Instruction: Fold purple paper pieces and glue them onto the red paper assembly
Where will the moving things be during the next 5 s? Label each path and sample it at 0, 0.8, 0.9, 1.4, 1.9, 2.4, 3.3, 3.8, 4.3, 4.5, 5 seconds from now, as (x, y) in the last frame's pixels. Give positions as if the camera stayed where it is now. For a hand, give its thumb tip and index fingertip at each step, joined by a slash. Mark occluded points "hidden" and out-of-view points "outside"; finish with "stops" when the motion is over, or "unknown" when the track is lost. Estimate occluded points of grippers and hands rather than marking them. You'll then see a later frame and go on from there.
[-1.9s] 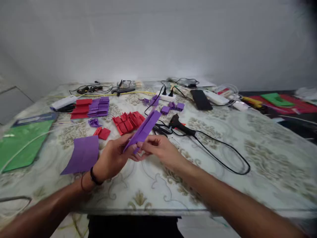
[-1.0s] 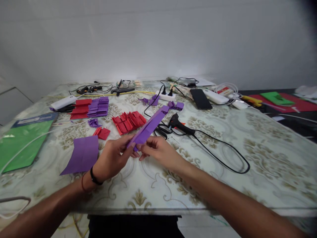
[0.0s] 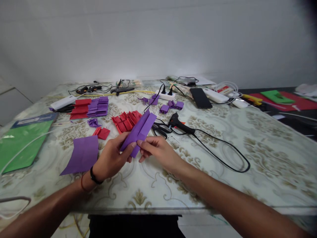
folded purple paper strip: (139, 133) (137, 139) (136, 146) (132, 164) (130, 167) (132, 168) (136, 155) (135, 152) (136, 149) stops
left hand: (136, 143)/(137, 144) (139, 150)/(142, 139) (136, 149)/(142, 137) (133, 144)/(134, 139) (135, 147)/(133, 151) (135, 147)/(132, 152) (132, 146)/(130, 146) (133, 145)/(137, 140) (132, 142)/(136, 135) (132, 142)/(136, 135) (133, 144)/(135, 141)
right hand: (135, 142)/(142, 153) (141, 133)/(151, 143) (136, 140)/(146, 147) (131, 155)/(145, 159) (134, 145)/(140, 153) (133, 145)/(143, 153) (138, 149)/(139, 152) (141, 145)/(135, 140) (142, 141)/(137, 135) (143, 140)/(138, 136) (142, 140)/(139, 140)

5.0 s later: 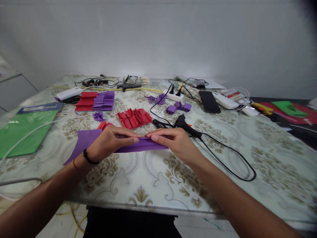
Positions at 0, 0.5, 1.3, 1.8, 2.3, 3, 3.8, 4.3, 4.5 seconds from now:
folded purple paper strip: (142, 145) (142, 146) (140, 150) (141, 150) (139, 154) (138, 159) (138, 155) (142, 155) (148, 147)
left hand: (139, 141)/(141, 138) (137, 140)/(140, 138) (137, 144)/(139, 139) (139, 142)/(140, 141) (138, 144)/(141, 144) (139, 146)/(143, 149) (139, 143)/(139, 146) (137, 142)/(137, 145) (131, 135)/(130, 137)
right hand: (150, 138)/(146, 137) (148, 139)/(145, 137) (147, 140)/(144, 140) (147, 140)/(144, 140) (145, 143)/(141, 143) (143, 146)/(142, 148) (147, 142)/(146, 142) (149, 145)/(149, 148) (155, 137)/(157, 141)

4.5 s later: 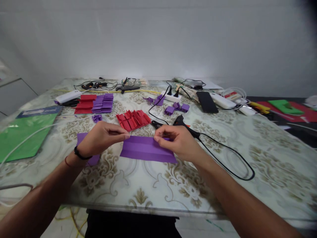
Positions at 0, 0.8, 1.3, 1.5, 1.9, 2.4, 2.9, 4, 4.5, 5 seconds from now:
folded purple paper strip: (147, 149) (140, 147) (141, 149) (140, 150) (140, 151) (141, 143) (140, 142) (137, 151) (136, 152) (135, 155)
left hand: (130, 137)/(129, 138) (135, 146)/(131, 147) (136, 146)/(140, 136) (136, 147)/(144, 142) (135, 149)/(144, 143) (141, 150)/(145, 144) (142, 145)/(137, 147) (144, 148)/(138, 154) unknown
right hand: (154, 139)/(155, 142) (157, 137)/(149, 135) (148, 156)/(147, 148) (152, 160)/(144, 147) (150, 153)/(144, 151) (144, 143)/(149, 142) (146, 136)/(153, 128) (142, 141)/(148, 148) (145, 137)/(151, 151) (146, 134)/(151, 150)

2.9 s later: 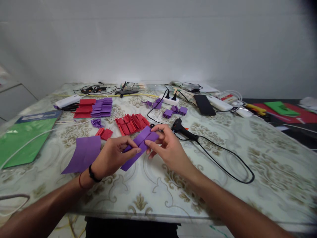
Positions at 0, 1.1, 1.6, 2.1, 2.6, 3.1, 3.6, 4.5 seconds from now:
folded purple paper strip: (139, 146) (136, 156) (134, 156) (134, 159) (134, 159) (137, 159) (134, 153) (136, 152)
left hand: (140, 149)/(136, 151) (143, 152)/(137, 159) unknown
right hand: (144, 140)/(151, 132) (140, 145)/(146, 152) (143, 141)/(149, 155) (145, 138)/(150, 154) (145, 139)/(150, 154) (140, 146)/(142, 150) (136, 151)/(145, 159) (131, 159)/(138, 163)

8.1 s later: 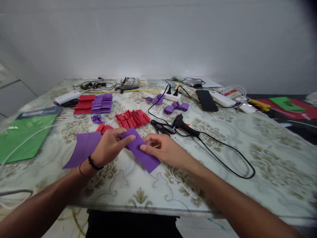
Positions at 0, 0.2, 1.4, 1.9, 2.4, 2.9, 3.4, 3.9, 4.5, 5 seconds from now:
folded purple paper strip: (141, 149) (143, 154) (131, 147) (138, 148) (135, 145) (136, 153) (134, 160) (136, 159) (141, 142) (141, 136)
left hand: (137, 137)/(133, 142) (140, 142)/(134, 148) (126, 134)/(116, 140) (140, 142)/(137, 146) (139, 141)/(139, 143) (144, 149)/(145, 159) (144, 154)/(145, 159) (144, 154)/(143, 162) (137, 140)/(133, 151) (133, 137)/(135, 133)
right hand: (139, 147)/(143, 150) (135, 159)/(145, 163) (153, 159)/(163, 164) (137, 146)/(148, 153) (135, 154)/(147, 161) (138, 148)/(147, 155) (146, 137)/(150, 147) (140, 148)/(144, 150) (147, 138)/(148, 137) (153, 139)/(145, 134)

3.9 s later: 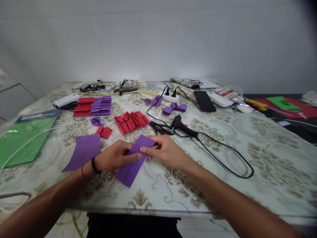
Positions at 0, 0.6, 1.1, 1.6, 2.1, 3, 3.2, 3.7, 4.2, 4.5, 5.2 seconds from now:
folded purple paper strip: (135, 161) (140, 144) (140, 138) (137, 151) (139, 160) (138, 159) (144, 149) (141, 152) (136, 148) (138, 148) (139, 152)
left hand: (143, 156)/(142, 164) (136, 142)/(132, 153) (132, 138)/(134, 135) (135, 139)/(129, 137) (143, 150)/(142, 157) (143, 151)/(143, 163) (145, 150)/(144, 163) (145, 149)/(143, 160) (140, 144)/(140, 158) (144, 148)/(141, 159) (141, 145)/(133, 156)
right hand: (139, 149)/(143, 152) (146, 140)/(147, 139) (151, 140)/(143, 136) (132, 161)/(142, 163) (141, 143)/(146, 148) (137, 147)/(144, 151) (146, 137)/(150, 142) (142, 140)/(147, 145) (140, 145)/(146, 147) (143, 139)/(148, 144) (137, 148)/(143, 151)

